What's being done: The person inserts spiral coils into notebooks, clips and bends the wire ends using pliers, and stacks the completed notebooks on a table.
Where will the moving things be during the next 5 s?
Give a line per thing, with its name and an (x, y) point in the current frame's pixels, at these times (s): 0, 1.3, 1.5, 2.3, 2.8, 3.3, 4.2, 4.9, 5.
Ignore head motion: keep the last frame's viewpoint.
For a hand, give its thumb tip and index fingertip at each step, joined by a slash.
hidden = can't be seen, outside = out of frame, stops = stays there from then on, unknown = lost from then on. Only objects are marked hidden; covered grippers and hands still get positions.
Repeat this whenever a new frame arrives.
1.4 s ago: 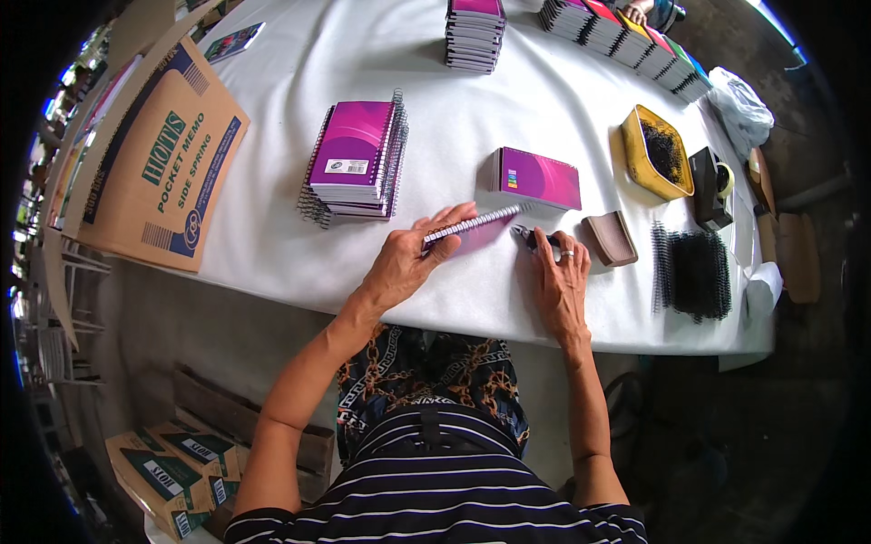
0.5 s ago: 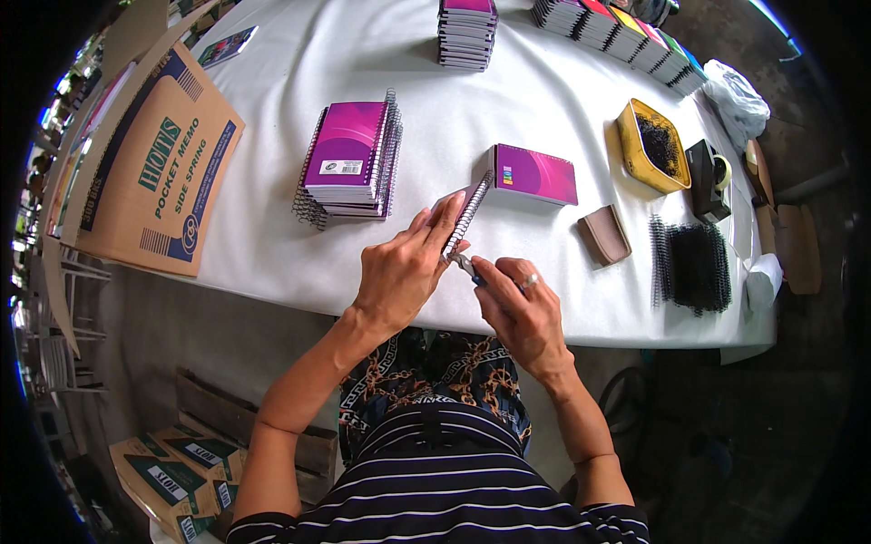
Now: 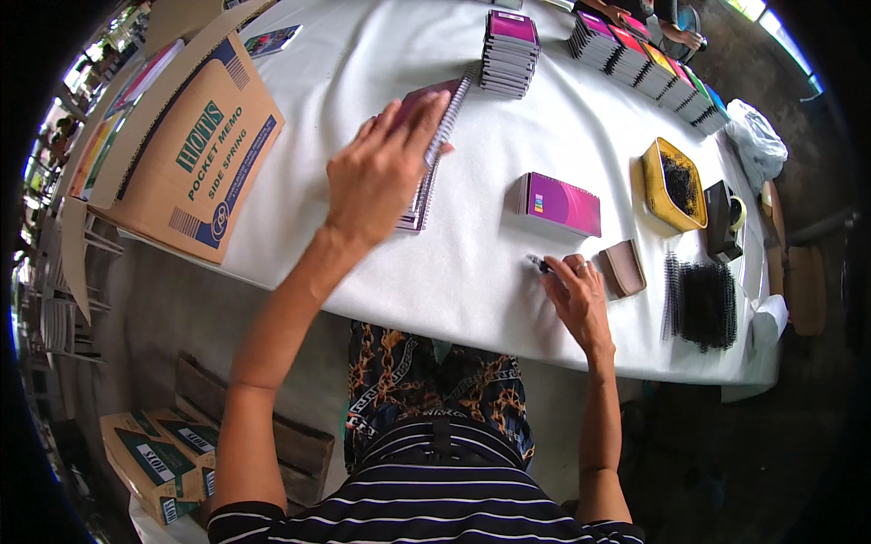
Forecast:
blue-handled pliers: (547, 268) (570, 285) stops
purple pocket notebook: (433, 120) (397, 154) stops
purple pocket notebook: (563, 204) (565, 204) (580, 206) (486, 280) stops
black spiral coil: hidden hidden hidden hidden (659, 277) (575, 286) (555, 289) (572, 322) (569, 323)
left hand: (454, 157)/(449, 98) (394, 145)/(380, 84) (497, 223)/(498, 147) (511, 291)/(535, 250) (502, 287)/(530, 254) (515, 289)/(537, 252) (518, 286)/(540, 247) (521, 308)/(552, 273) (521, 310)/(553, 274)
right hand: (546, 282)/(551, 259) (589, 206)/(601, 219) (605, 207)/(616, 212) (572, 281)/(585, 256) (667, 254)/(674, 255) (554, 287)/(555, 270) (547, 297)/(553, 279) (623, 289)/(618, 258) (623, 291)/(617, 258)

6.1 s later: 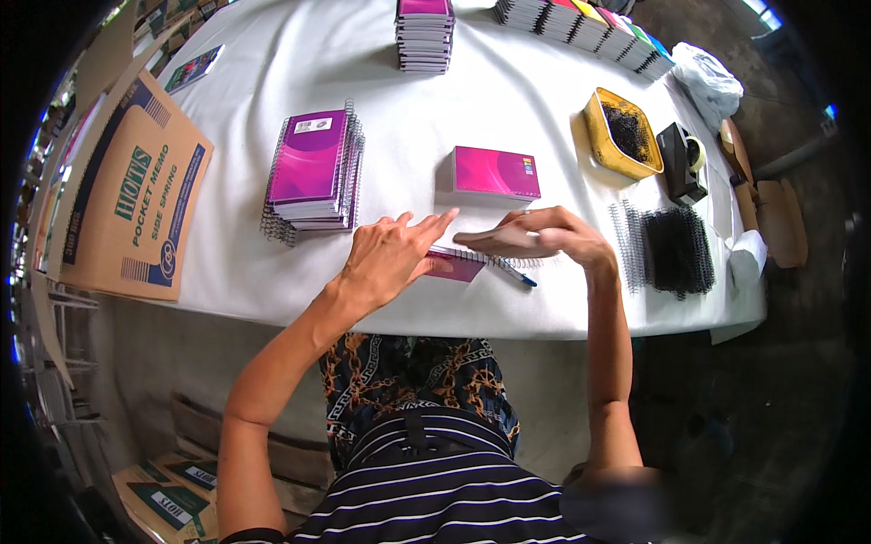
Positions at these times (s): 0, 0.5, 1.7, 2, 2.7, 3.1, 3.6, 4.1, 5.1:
blue-handled pliers: (514, 272) (514, 272) (514, 272) (514, 272) (492, 242) (463, 294) (462, 306) (502, 272) (502, 272)
brown curved block: (501, 242) (489, 247) (458, 243) (566, 217) stops
purple pocket notebook: (438, 261) (436, 261) (441, 272) (440, 269) (425, 231) (425, 236) (423, 238) (307, 149) (298, 152)
black spiral coil: (490, 258) (486, 266) (454, 270) (449, 267) (429, 224) (444, 240) (446, 239) (337, 147) (331, 147)
left hand: (435, 270)/(449, 212) (438, 267)/(410, 172) (430, 272)/(414, 204) (421, 275)/(437, 244) (422, 258)/(424, 208) (439, 274)/(433, 225) (436, 269)/(437, 220) (349, 200)/(323, 139) (483, 201)/(489, 146)
right hand: (512, 250)/(495, 239) (499, 253)/(482, 246) (486, 240)/(468, 237) (576, 231)/(579, 210) (509, 250)/(514, 226) (465, 307)/(472, 273) (465, 298)/(461, 309) (523, 237)/(522, 215) (531, 202)/(552, 192)

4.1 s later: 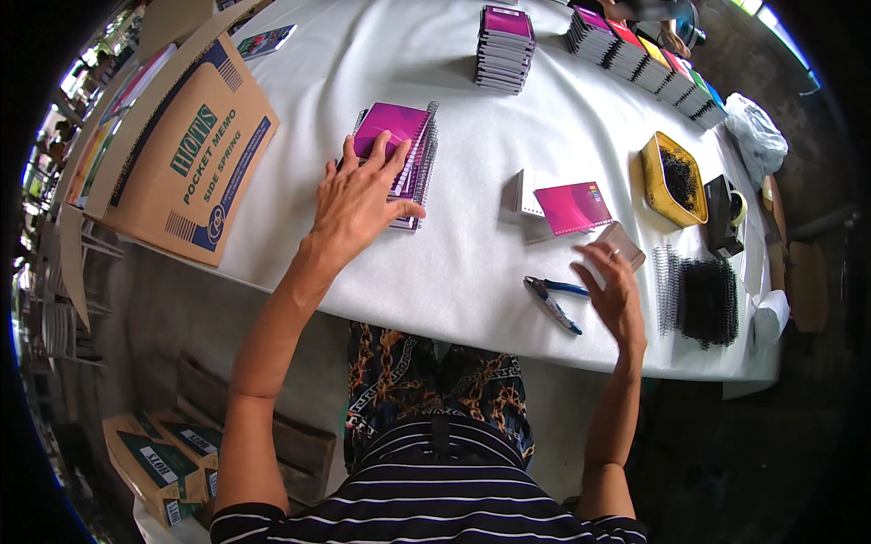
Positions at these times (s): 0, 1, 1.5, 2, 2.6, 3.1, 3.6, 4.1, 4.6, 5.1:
purple pocket notebook: (572, 208) (566, 195) (562, 198) (569, 199) (521, 248) (503, 283) stops
left hand: (423, 201)/(407, 137) (543, 226)/(557, 174) (556, 163)/(532, 172) (571, 230)/(556, 208) (506, 251)/(500, 201) (477, 295)/(488, 248) (479, 300)/(459, 210) (509, 301)/(538, 266) (515, 299)/(531, 253) (518, 300)/(539, 257)
right hand: (577, 267)/(580, 246) (586, 234)/(607, 228) (587, 220)/(567, 216) (553, 184)/(556, 177) (540, 259)/(542, 233) (517, 310)/(533, 265) (493, 293)/(502, 283) (634, 267)/(640, 253) (658, 254)/(664, 259) (637, 265)/(636, 252)

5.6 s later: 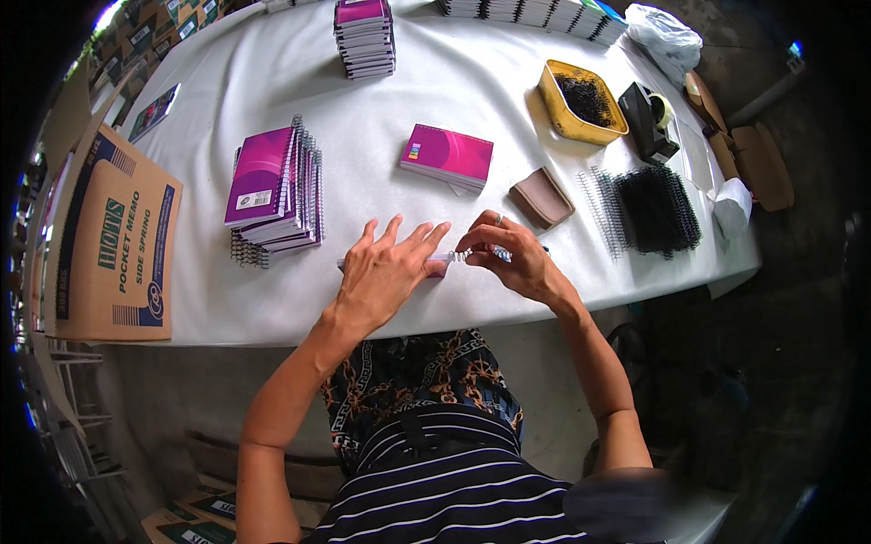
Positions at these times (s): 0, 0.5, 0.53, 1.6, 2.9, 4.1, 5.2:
blue-handled pliers: (506, 254) hidden hidden (542, 252) (590, 256) stops
brown curved block: (542, 199) (542, 199) (542, 199) (542, 199) (464, 240) (440, 252) (510, 182)
purple pocket notebook: (396, 264) (392, 265) (393, 265) (398, 269) (399, 268) (421, 275) (413, 265)
black spiral coil: (479, 256) (483, 255) (487, 255) (491, 265) (482, 277) (451, 277) (420, 259)
left hand: (438, 268)/(446, 223) (434, 265)/(445, 219) (434, 264)/(445, 218) (449, 280)/(474, 236) (418, 276)/(425, 200) (407, 270)/(388, 203) (397, 272)/(385, 203)
right hand: (466, 260)/(462, 250) (464, 259)/(468, 244) (463, 258)/(466, 243) (581, 262)/(564, 256) (491, 241)/(450, 232) (450, 246)/(423, 240) (424, 262)/(427, 251)

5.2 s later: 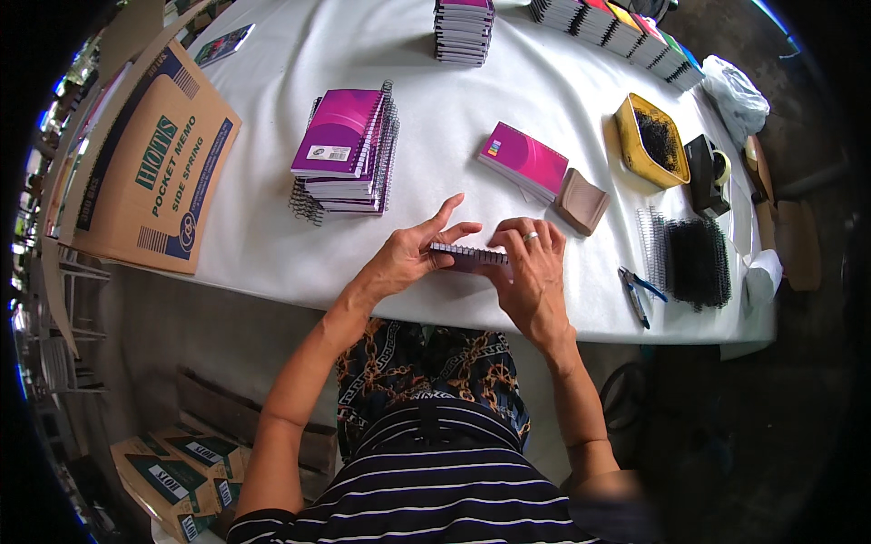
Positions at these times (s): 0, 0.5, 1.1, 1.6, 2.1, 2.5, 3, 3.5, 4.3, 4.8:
blue-handled pliers: (637, 291) (637, 291) (630, 282) (500, 286) (485, 272) (481, 269) (550, 238) (562, 251) stops
purple pocket notebook: (474, 258) (470, 261) (482, 230) (487, 225) (482, 218) (484, 218) (355, 74) (325, 79) (339, 134) (341, 132)
black spiral coil: (482, 254) (478, 256) (492, 232) (495, 228) (490, 219) (495, 218) (363, 75) (327, 104) (304, 135) (309, 131)
left hand: (455, 261)/(459, 191) (461, 269)/(474, 222) (475, 268)/(474, 216) (469, 257)/(481, 209) (468, 248)/(468, 198) (452, 242)/(474, 192) (369, 117)/(353, 59) (287, 63)/(277, 43) (316, 121)/(316, 111) (312, 206)/(280, 139)
right hand: (486, 258)/(491, 248) (492, 262)/(491, 242) (627, 292)/(640, 268) (497, 302)/(504, 272) (483, 292)/(489, 258) (482, 284)/(479, 267) (547, 243)/(553, 218) (376, 121)/(340, 93) (370, 122)/(384, 111) (523, 164)/(535, 151)

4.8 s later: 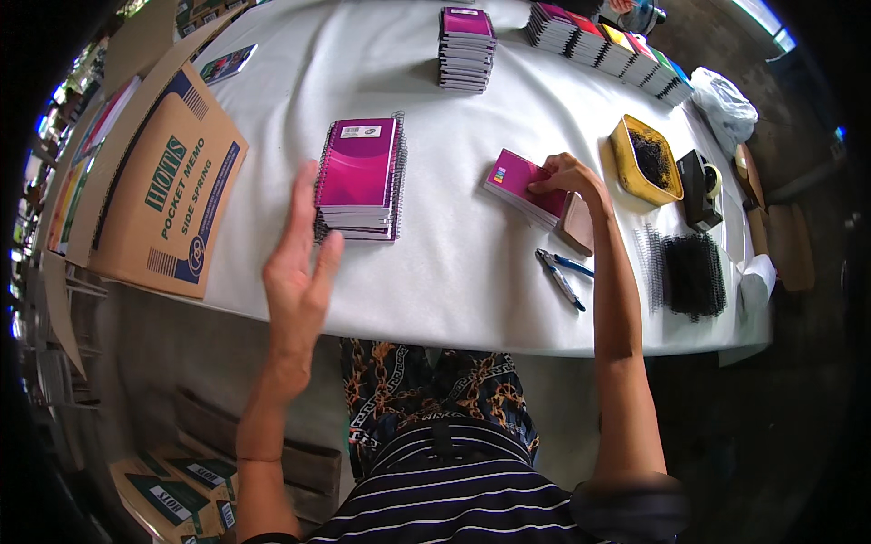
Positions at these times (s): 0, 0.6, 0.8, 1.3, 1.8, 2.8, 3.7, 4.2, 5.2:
brown curved block: (577, 224) (577, 224) (577, 224) (577, 224) (577, 224) (577, 224) (582, 221) (544, 286) (518, 269)
purple pocket notebook: (527, 182) (508, 232) (493, 282) (495, 286) (476, 287) (474, 284) (470, 296) (476, 290) (485, 280)
black spiral coil: hidden hidden hidden hidden (644, 238) (542, 289) (550, 316) (554, 322) (535, 298)
left hand: (336, 234)/(303, 167) (481, 252)/(437, 179) (466, 290)/(483, 243) (500, 308)/(497, 223) (485, 295)/(510, 265) (507, 293)/(523, 256) (508, 322)/(526, 296) (484, 304)/(512, 236) (480, 280)/(487, 198)
right hand: (527, 189)/(537, 175) (519, 230)/(519, 213) (509, 294)/(516, 263) (481, 290)/(490, 280) (633, 244)/(645, 242) (529, 297)/(529, 287) (580, 247)/(589, 220) (556, 290)/(524, 275) (538, 275)/(506, 262)

